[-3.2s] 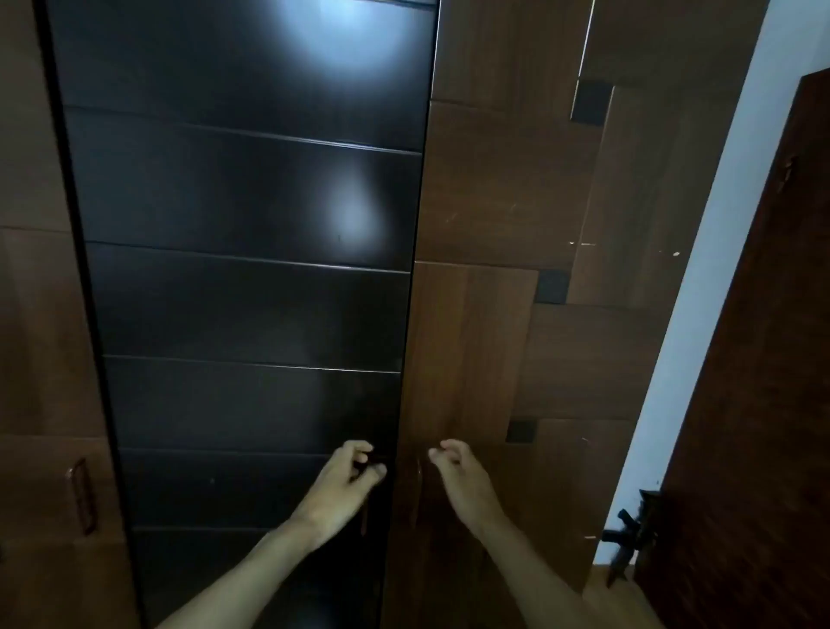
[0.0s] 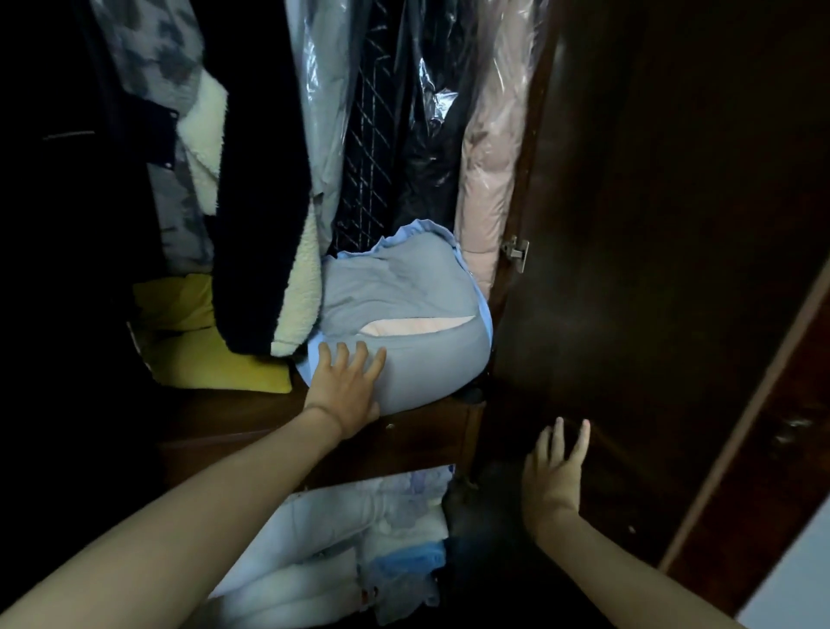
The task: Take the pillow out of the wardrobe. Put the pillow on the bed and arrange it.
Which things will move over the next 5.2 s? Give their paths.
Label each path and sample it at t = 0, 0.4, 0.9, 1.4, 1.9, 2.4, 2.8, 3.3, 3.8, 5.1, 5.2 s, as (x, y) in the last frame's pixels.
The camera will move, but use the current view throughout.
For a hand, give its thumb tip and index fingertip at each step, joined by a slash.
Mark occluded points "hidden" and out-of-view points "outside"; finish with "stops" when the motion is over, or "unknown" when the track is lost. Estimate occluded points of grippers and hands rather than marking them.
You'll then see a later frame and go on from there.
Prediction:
brown wooden wardrobe door: (648, 285) (630, 300) (628, 315) (635, 300) (635, 300) (635, 300) (635, 300) (635, 300) (635, 300) hidden hidden
beige woven pillow with blue trim: (399, 324) (410, 322) (398, 322) (399, 321) (399, 339) (410, 382) (406, 391) (401, 400) (447, 486) hidden hidden
left hand: (379, 400)/(380, 342) (406, 341)/(385, 285) (413, 311)/(375, 291) (410, 305)/(408, 297) (399, 326)/(405, 337) (391, 344)/(398, 317) unknown
right hand: (532, 494)/(531, 438) (510, 419)/(523, 367) (508, 416)/(521, 363) (434, 316)/(454, 269) (417, 316)/(442, 297) (445, 370)/(477, 361) unknown

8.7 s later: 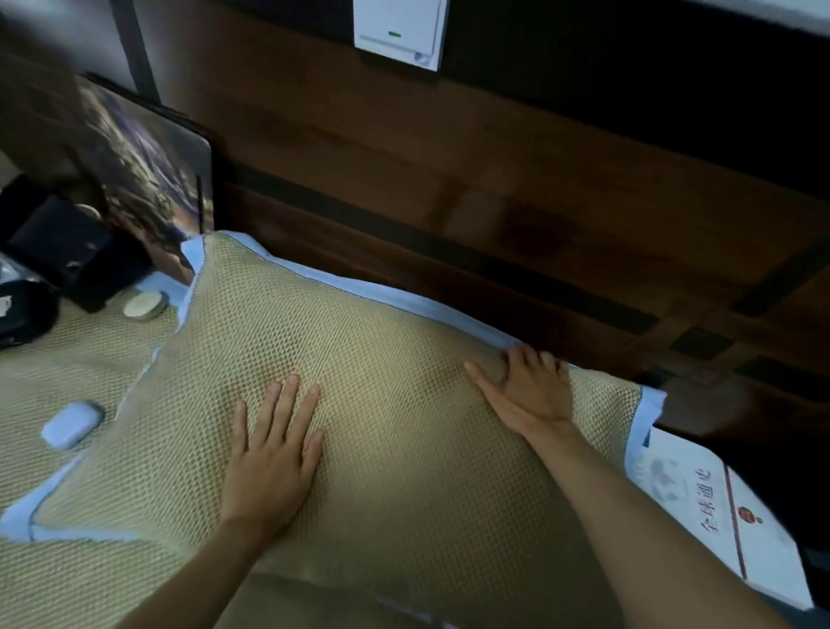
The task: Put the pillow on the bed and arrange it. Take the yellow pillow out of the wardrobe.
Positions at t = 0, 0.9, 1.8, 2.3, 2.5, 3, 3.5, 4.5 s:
beige woven pillow with blue trim: (357, 428) (385, 443) (404, 470) outside stops
left hand: (313, 438)/(304, 391) (374, 294)/(353, 297) (302, 445)/(279, 399) outside unknown
right hand: (468, 363)/(508, 347) (502, 372)/(530, 359) (528, 572)/(574, 520) outside unknown

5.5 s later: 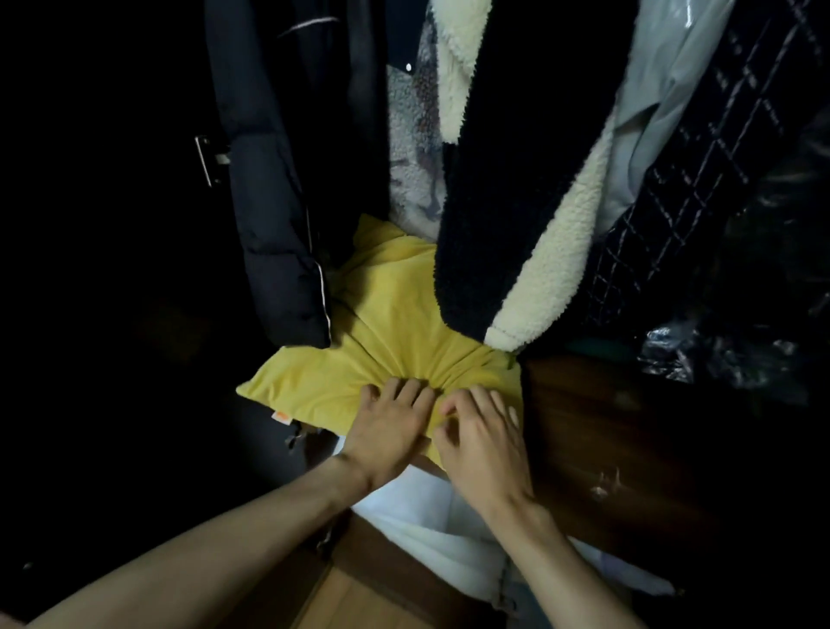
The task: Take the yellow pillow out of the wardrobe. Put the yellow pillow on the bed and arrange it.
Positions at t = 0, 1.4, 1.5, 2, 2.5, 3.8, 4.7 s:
yellow pillow: (389, 337) outside outside hidden hidden hidden hidden
left hand: (422, 427)/(425, 399) (242, 580)/(215, 555) outside unknown
right hand: (443, 429)/(444, 418) outside/(303, 547) outside unknown

